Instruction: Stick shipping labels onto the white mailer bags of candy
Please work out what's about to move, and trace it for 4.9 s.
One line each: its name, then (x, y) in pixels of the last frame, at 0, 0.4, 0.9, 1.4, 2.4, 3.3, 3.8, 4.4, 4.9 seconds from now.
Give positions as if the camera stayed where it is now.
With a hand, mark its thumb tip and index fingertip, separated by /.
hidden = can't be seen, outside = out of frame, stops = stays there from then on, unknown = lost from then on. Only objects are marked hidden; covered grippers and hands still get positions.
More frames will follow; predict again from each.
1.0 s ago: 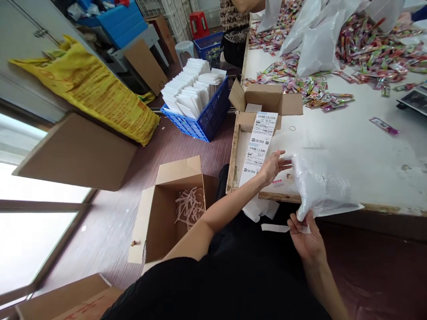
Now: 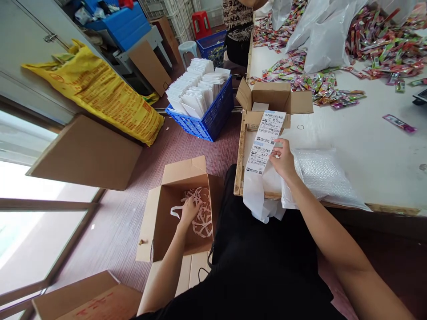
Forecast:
white bubble mailer bag: outside outside outside outside outside (359, 159) (364, 180) (352, 180) (352, 179)
long strip of shipping labels: (263, 149) (273, 154) (268, 150) (257, 156) (261, 152) (271, 144) stops
printed shipping label: (258, 158) (270, 171) (271, 167) (300, 173) hidden hidden hidden hidden hidden
printed shipping label: (270, 127) (276, 138) (266, 131) (256, 167) (257, 169) (264, 163) stops
printed shipping label: hidden hidden hidden (261, 133) (264, 136) (273, 136) stops
left hand: (200, 201)/(197, 196) (266, 167)/(268, 166) (268, 160)/(278, 160) (256, 164)/(264, 165) (259, 166)/(264, 168) (290, 182)/(281, 163) (307, 189)/(304, 182) (305, 197)/(296, 200) (296, 195)/(290, 202)
right hand: (269, 154)/(273, 143) (276, 163)/(279, 152) (286, 192)/(283, 197) (295, 161)/(298, 154) outside (386, 201)/(378, 194) (316, 203)/(311, 196) (318, 202)/(312, 199) (321, 218)/(321, 223)

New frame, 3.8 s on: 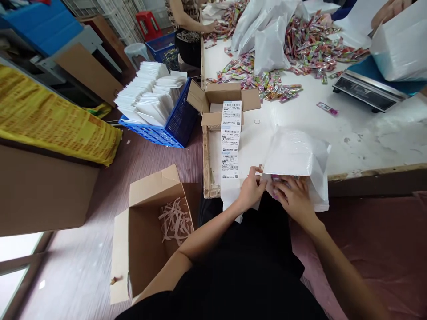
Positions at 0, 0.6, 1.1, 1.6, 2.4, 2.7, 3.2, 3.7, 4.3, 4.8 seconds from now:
white bubble mailer bag: (297, 165) (286, 168) (283, 165) (286, 167) (287, 165) (283, 165) (277, 171) (259, 178) stops
long strip of shipping labels: (230, 147) (230, 147) (230, 147) (230, 147) (230, 147) (230, 147) (230, 147) (230, 149) (222, 151) (229, 158)
printed shipping label: (230, 164) (230, 164) (230, 164) (230, 164) (230, 164) (230, 164) (230, 164) (230, 170) (223, 169) (234, 179)
printed shipping label: (230, 137) (230, 137) (230, 137) (230, 137) (230, 137) (230, 137) (230, 137) (231, 141) (225, 137) (231, 155)
thin white adhesive liner strip: hidden hidden hidden (380, 211) (342, 191) (314, 214) (250, 225) (181, 210) hidden hidden
left hand: (266, 181)/(263, 175) (265, 188)/(259, 193) (258, 188)/(254, 196) (251, 193)/(252, 191) (251, 173)/(244, 180) (253, 171)/(249, 164) (246, 156)/(243, 150) (180, 215)/(183, 218) (189, 179)/(185, 171) (226, 170)/(236, 175)
right hand: (276, 191)/(272, 186) (277, 190)/(273, 188) (278, 205)/(279, 209) (350, 203)/(355, 184) (315, 185)/(314, 191) (309, 190)/(311, 198) (261, 200)/(252, 207) (222, 165)/(223, 161) (227, 148)/(225, 148) (235, 182)/(233, 180)

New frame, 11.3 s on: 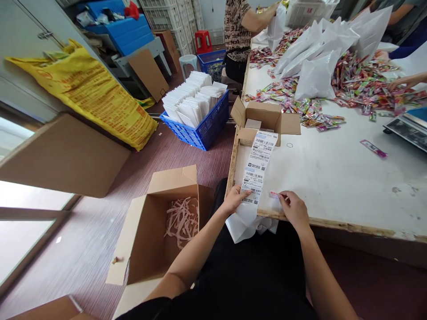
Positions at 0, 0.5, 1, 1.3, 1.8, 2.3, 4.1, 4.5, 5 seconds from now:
white bubble mailer bag: outside outside outside (407, 169) (343, 184) (355, 212) (333, 210) (327, 207) (306, 199)
printed shipping label: (252, 187) (252, 186) (252, 187) (253, 188) (255, 185) (261, 188) stops
thin white adhesive liner strip: hidden hidden hidden hidden hidden hidden (415, 266) (345, 271) (274, 247)
left hand: (254, 191)/(255, 188) (254, 192)/(255, 189) (255, 191)/(255, 188) (255, 189)/(255, 188) (253, 188)/(242, 173) (305, 198)/(299, 206) (291, 212)/(285, 219) (290, 202)/(284, 198) (256, 173)/(253, 170)
right hand: (279, 194)/(279, 196) (279, 195)/(279, 196) (319, 191)/(321, 189) (349, 174)/(356, 172) (358, 195)/(358, 192) (401, 245)/(399, 233) (367, 253)/(365, 249) (356, 242)/(358, 252) (291, 223)/(291, 230)

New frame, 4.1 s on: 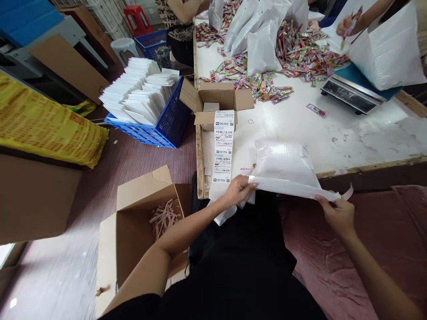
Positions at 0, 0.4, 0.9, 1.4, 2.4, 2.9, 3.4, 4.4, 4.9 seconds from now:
white bubble mailer bag: (287, 171) (285, 170) (267, 169) (262, 169) (262, 169) (262, 169) (258, 169) (266, 168) hidden
long strip of shipping labels: (223, 151) (223, 151) (223, 151) (223, 151) (221, 162) (219, 156) (219, 154) (220, 150) (222, 146)
printed shipping label: (222, 169) (222, 169) (222, 169) (222, 169) (215, 190) (220, 194) (245, 159) (257, 164) hidden
thin white adhesive liner strip: (346, 194) (306, 216) (248, 219) (229, 206) hidden hidden hidden hidden hidden
left hand: (257, 183)/(254, 191) (256, 175)/(250, 174) (222, 158)/(219, 157) (229, 207)/(235, 203) (224, 172)/(227, 172) (224, 170)/(233, 171) unknown
right hand: (317, 196)/(317, 194) (309, 191)/(313, 198) (258, 193)/(260, 199) (245, 184)/(232, 183) (224, 221)/(219, 200) (233, 195)/(229, 198) (250, 149)/(255, 146) (273, 161)/(286, 153) unknown

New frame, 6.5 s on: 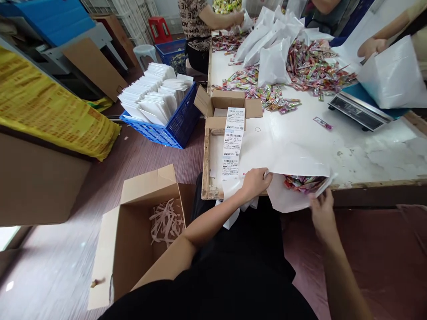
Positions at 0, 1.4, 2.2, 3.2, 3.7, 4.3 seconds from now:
white bubble mailer bag: (297, 173) (278, 178) (274, 172) (277, 174) (278, 178) (279, 182)
thin white adhesive liner strip: hidden hidden (340, 203) (252, 220) (243, 226) (159, 213)
left hand: (270, 174)/(266, 182) (252, 200)/(246, 211) unknown

